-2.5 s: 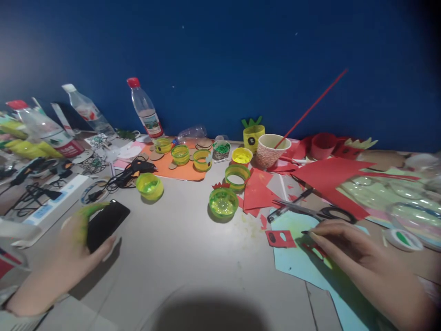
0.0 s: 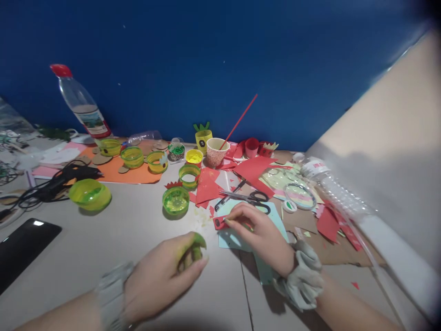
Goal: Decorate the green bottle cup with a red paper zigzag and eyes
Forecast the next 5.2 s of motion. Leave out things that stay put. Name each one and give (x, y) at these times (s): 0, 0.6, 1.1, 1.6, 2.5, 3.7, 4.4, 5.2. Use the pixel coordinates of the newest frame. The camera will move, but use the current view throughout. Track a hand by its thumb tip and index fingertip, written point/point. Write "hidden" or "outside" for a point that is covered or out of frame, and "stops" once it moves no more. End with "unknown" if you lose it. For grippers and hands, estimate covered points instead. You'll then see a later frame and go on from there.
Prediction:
small black and red paper eye: (224, 221) (206, 225) (206, 230) (207, 228) (207, 234) stops
left hand: (201, 259)/(197, 264) (201, 228)/(200, 236) (202, 234)/(201, 239) (203, 234)/(200, 240) (205, 240)/(206, 246) (205, 238)/(201, 247) stops
right hand: (228, 219)/(228, 226) (208, 224)/(211, 228) (209, 226)/(210, 230) (209, 227)/(214, 233) (215, 238)/(210, 234) (217, 234)/(214, 236) stops

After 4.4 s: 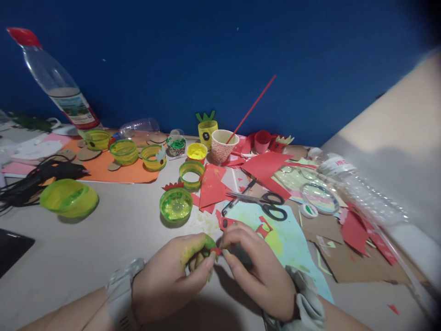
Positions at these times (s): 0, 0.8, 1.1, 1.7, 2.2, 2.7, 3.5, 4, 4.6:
small black and red paper eye: (216, 251) (216, 250) (216, 250) (215, 248) (216, 250) (217, 251) hidden hidden (227, 225)
left hand: (211, 255)/(208, 266) (212, 254)/(207, 265) (210, 255)/(206, 267) (209, 250)/(207, 263) (212, 252)/(210, 263) (212, 252)/(208, 264) (210, 258)/(207, 271) (211, 260)/(211, 268) (193, 235)/(186, 220)
right hand: (227, 251)/(224, 254) (227, 251)/(226, 257) (226, 251)/(226, 258) (227, 251)/(227, 259) (224, 255)/(221, 256) (226, 252)/(225, 261) (226, 259)/(223, 266) (220, 251)/(222, 257) (231, 232)/(234, 236)

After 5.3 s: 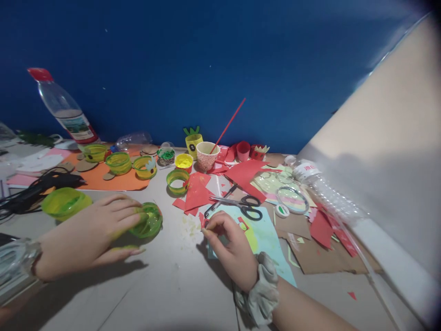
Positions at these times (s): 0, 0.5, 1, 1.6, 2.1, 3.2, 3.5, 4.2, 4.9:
green bottle cup with red zigzag: (146, 221) (149, 219) (170, 239) (175, 255) (171, 262) stops
left hand: (142, 246)/(144, 226) (163, 225)/(154, 222) (163, 249)/(170, 240) (170, 257)/(178, 255) (167, 268)/(177, 254) (171, 270)/(172, 273) (171, 268)/(169, 276) (174, 268)/(177, 270) (176, 265)/(177, 272)
right hand: (206, 230)/(208, 235) (204, 232)/(208, 236) (196, 248)/(202, 249) (183, 260)/(191, 259) (179, 271)/(186, 270) (178, 275)/(185, 274) (178, 276)/(185, 275) (182, 265)/(189, 265) (182, 260)/(188, 261)

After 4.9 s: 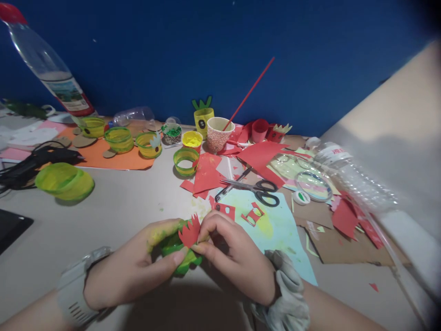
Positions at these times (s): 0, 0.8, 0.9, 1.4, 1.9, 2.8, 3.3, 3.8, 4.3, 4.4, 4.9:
green bottle cup with red zigzag: (183, 248) (184, 249) (184, 249) (186, 244) (186, 242) (191, 230) (188, 232) (176, 213) (166, 199) (164, 197) (165, 195)
small black and red paper eye: hidden (196, 249) (196, 250) hidden hidden (197, 238) hidden hidden hidden hidden hidden
left hand: (188, 251)/(189, 258) (187, 250)/(198, 243) (186, 251)/(200, 236) (186, 259)/(198, 259) (184, 258)/(190, 263) (186, 243)/(199, 220) (193, 231)/(200, 224) (179, 217)/(182, 217) (169, 217)/(169, 214) (170, 213)/(164, 214) (172, 208)/(163, 200)
right hand: (194, 246)/(201, 247) (192, 252)/(198, 241) (191, 253)/(198, 240) (187, 254)/(203, 238) (189, 255)/(203, 236) (191, 252)/(209, 228) (187, 258)/(204, 239) (188, 267)/(204, 240) (199, 303)/(217, 282) (193, 312)/(209, 290) (223, 205)/(231, 208)

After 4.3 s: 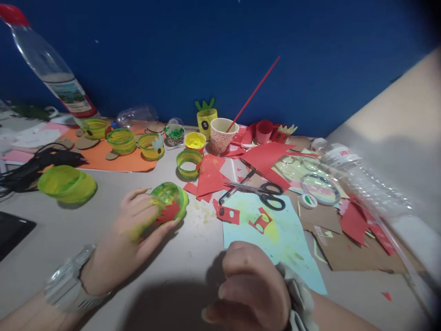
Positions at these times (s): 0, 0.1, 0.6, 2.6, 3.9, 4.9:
green bottle cup with red zigzag: (169, 203) (167, 201) (168, 198) (172, 189) stops
red paper scrap with drawn eye: (229, 215) (229, 215) (226, 213) (226, 211) (207, 195) (217, 204)
black-handled scissors: (260, 192) (260, 192) (260, 192) (267, 196) (268, 235) (234, 228)
left hand: (173, 222)/(172, 218) (173, 218)/(167, 218) (175, 212)/(166, 203) (221, 210)/(219, 233) (202, 196)/(208, 222) (224, 213)/(216, 235)
right hand: (206, 318)/(224, 293) (200, 327)/(216, 301) (227, 208)/(235, 212) (285, 201)/(281, 197) (307, 296)/(272, 252) (236, 257)/(235, 242)

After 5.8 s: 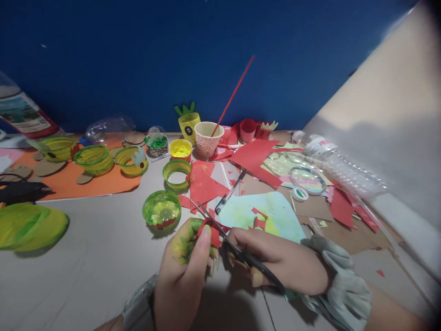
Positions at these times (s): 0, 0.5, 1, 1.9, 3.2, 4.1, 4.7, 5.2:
right hand: (240, 283)/(241, 264) (232, 275)/(237, 267) (230, 271)/(238, 267) (232, 268)/(240, 267) (229, 271)/(238, 264) (231, 264)/(241, 262) (232, 265)/(242, 262) (235, 261)/(242, 262)

